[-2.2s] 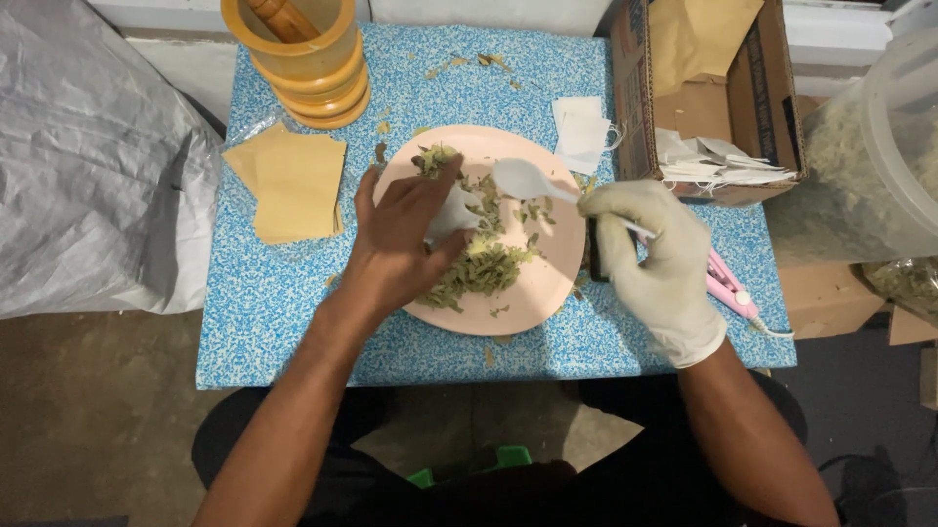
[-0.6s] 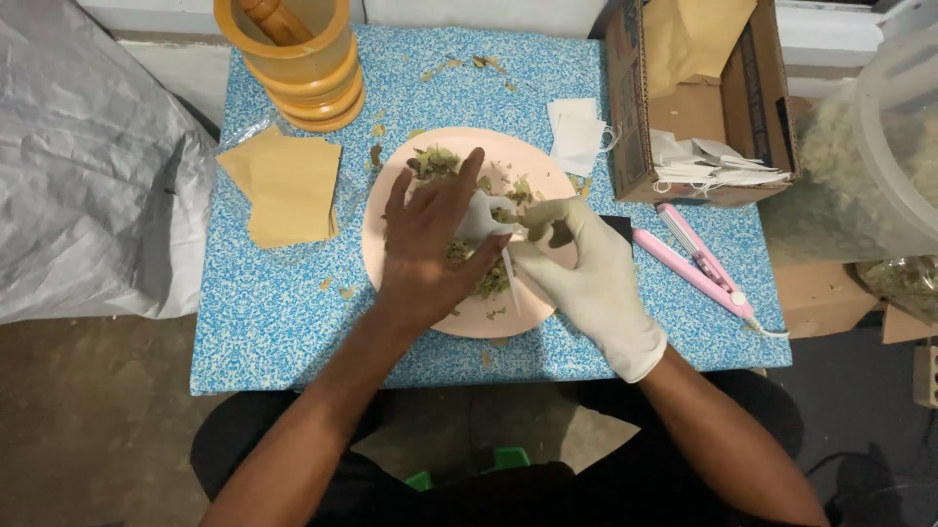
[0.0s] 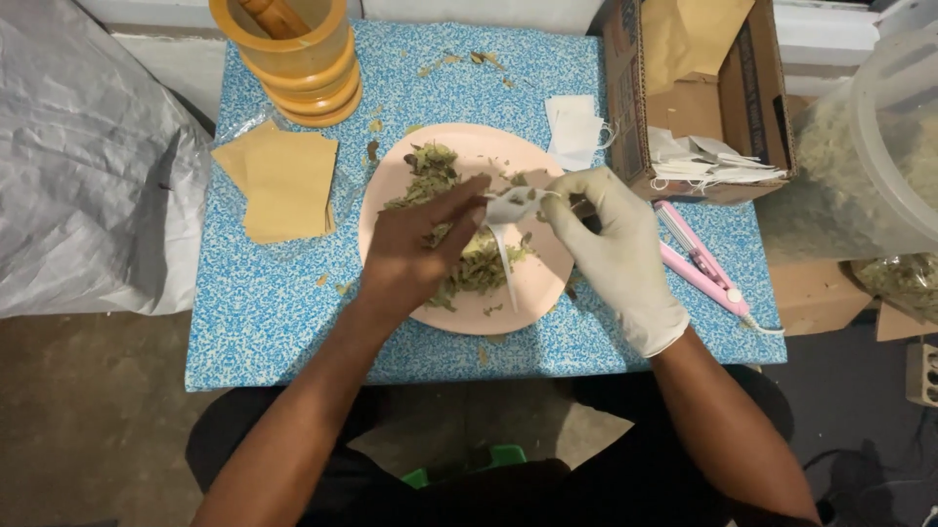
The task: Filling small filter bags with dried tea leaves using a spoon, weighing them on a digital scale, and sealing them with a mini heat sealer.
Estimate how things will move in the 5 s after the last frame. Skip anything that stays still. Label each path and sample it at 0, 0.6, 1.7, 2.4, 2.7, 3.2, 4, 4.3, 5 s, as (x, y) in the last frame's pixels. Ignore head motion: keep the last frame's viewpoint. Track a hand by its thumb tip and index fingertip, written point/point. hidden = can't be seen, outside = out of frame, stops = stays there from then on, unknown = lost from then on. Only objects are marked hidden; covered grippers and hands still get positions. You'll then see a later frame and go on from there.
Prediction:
white filter bag: (511, 206) (513, 207) (509, 208) (499, 207) (490, 193) (501, 204) (454, 175) (459, 185) (461, 193)
left hand: (473, 215)/(482, 176) (476, 214)/(485, 195) (477, 210)/(485, 204) (484, 206)/(479, 198) (473, 192)/(476, 190) (478, 208)/(484, 194) (443, 192)/(435, 171) (450, 197)/(444, 184) (452, 205)/(449, 193)
right hand: (549, 203)/(548, 200) (548, 200)/(546, 199) (509, 225)/(524, 223) (522, 222)/(521, 217) (535, 195)/(526, 177) (509, 214)/(507, 220) (660, 257)/(632, 242) (657, 268)/(630, 253) (663, 279)/(643, 261)

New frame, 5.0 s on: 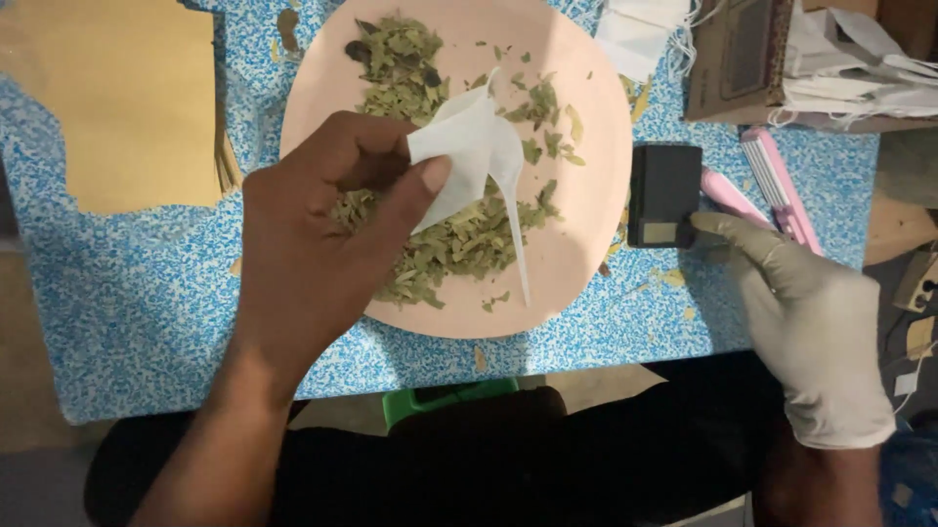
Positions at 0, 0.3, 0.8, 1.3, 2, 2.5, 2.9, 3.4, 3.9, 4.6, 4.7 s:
white filter bag: (453, 154) (449, 152) (481, 159) (538, 217) (526, 281) (532, 273) (708, 190) (707, 183) (689, 183) stops
pink mini heat sealer: (767, 199) (767, 199) (767, 199) (767, 199) (767, 199) (767, 199) (767, 199) (767, 199) (767, 199) (796, 226) (796, 229)
left hand: (435, 180)/(429, 150) (435, 179)/(424, 148) (451, 180)/(440, 185) (507, 248)/(515, 209) (533, 304)/(544, 274) (516, 276)/(525, 238) (447, 214)/(457, 128) (432, 195)/(447, 125) stops
right hand: (737, 254)/(710, 222) (740, 259)/(708, 228) (747, 277)/(709, 231) (825, 259)/(822, 172) (558, 273)/(550, 265) (572, 261)/(584, 273) (779, 209)/(782, 195) (756, 191)/(761, 190) (740, 196)/(731, 168) (749, 243)/(823, 169) (761, 242)/(797, 187)

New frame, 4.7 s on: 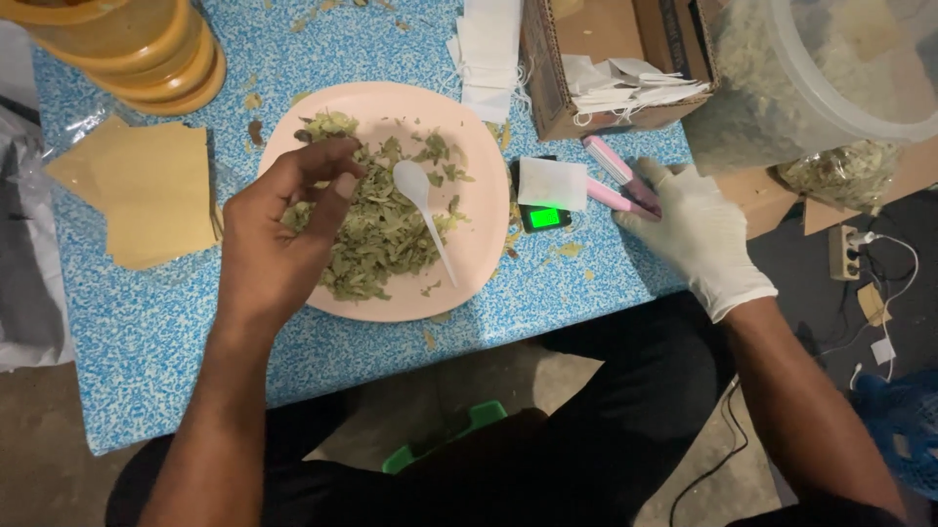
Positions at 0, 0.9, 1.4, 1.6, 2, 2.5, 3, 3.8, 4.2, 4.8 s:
white filter bag: (553, 184) (553, 184) (553, 184) (553, 184) (553, 183) (550, 183) (576, 162) (443, 270) (434, 232) (430, 195)
left hand: (348, 182)/(350, 143) (338, 178)/(345, 144) (340, 179)/(346, 143) (342, 180)/(348, 144) (346, 183)/(350, 143) (350, 185)/(356, 150) (368, 197)/(378, 163) (436, 254)/(479, 280) (426, 234)/(428, 211) (411, 200)/(409, 186)
right hand: (624, 211)/(636, 170) (641, 180)/(637, 181) (617, 192)/(609, 197) (616, 194)/(597, 196) (606, 196)/(579, 189) (606, 194)/(573, 185) (627, 167)/(593, 166) (492, 204)/(469, 259) (485, 184)/(467, 222) (464, 187)/(464, 179)

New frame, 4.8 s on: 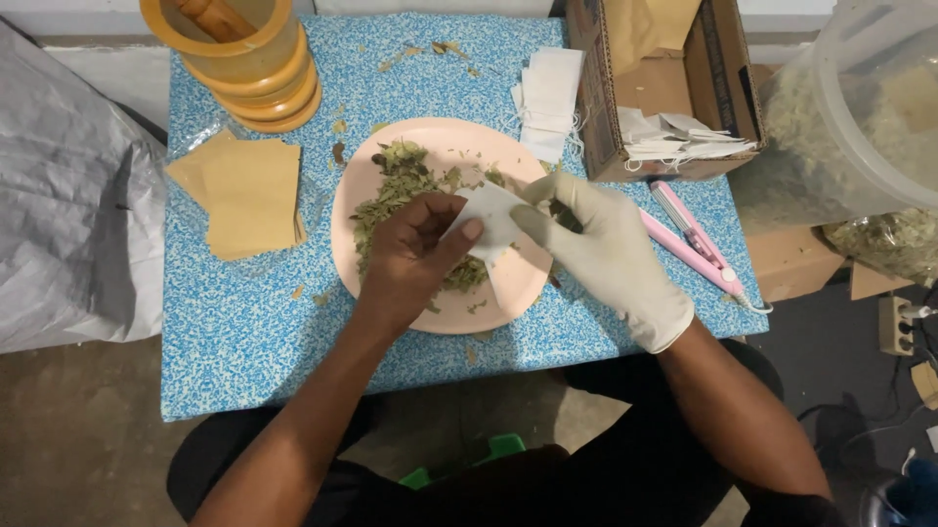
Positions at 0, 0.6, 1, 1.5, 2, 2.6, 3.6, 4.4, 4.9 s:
white filter bag: (491, 220) (479, 210) (464, 200) (462, 197) (460, 198) (468, 200) (456, 209) stops
pink mini heat sealer: (687, 242) (687, 242) (687, 242) (682, 236) (681, 241) (623, 224) (481, 145) (467, 142) (468, 141)
left hand: (476, 222)/(473, 210) (451, 205)/(452, 197) (442, 205)/(440, 194) (436, 203)/(434, 190) (434, 203)/(432, 187) (441, 207)/(438, 192) (433, 194)/(433, 186) (437, 200)/(437, 187) (436, 201)/(438, 185)
right hand: (524, 215)/(524, 208) (557, 213)/(552, 193) (646, 217)/(658, 189) (662, 259)/(703, 209) (682, 264)/(703, 222) (627, 249)/(606, 193) (515, 203)/(496, 161) (506, 202)/(487, 161) (507, 200)/(485, 161)

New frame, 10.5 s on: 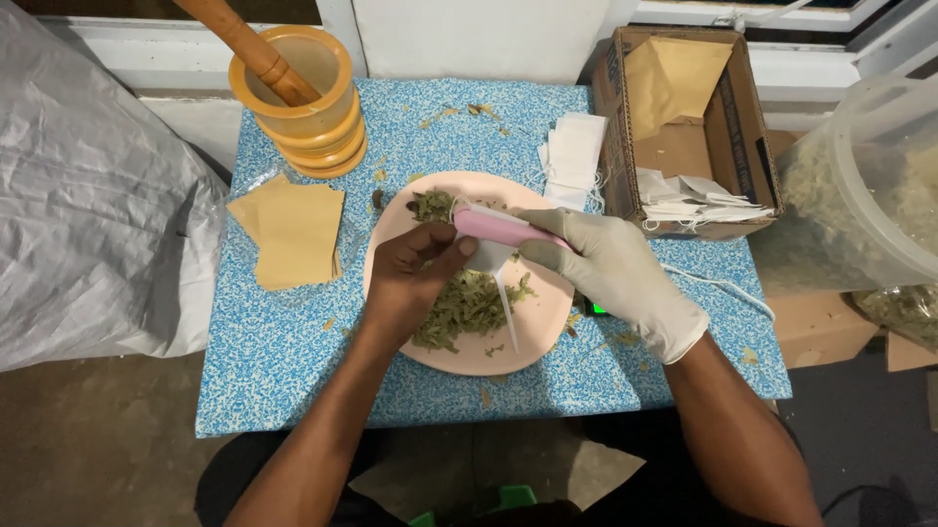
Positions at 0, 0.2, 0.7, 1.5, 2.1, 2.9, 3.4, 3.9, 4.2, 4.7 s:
right hand: (524, 249)/(521, 213) (521, 248)/(520, 216) (521, 245)/(521, 214) (519, 247)/(517, 219) (522, 247)/(518, 219) (523, 246)/(518, 219) (526, 247)/(519, 225) (527, 247)/(517, 229) stops

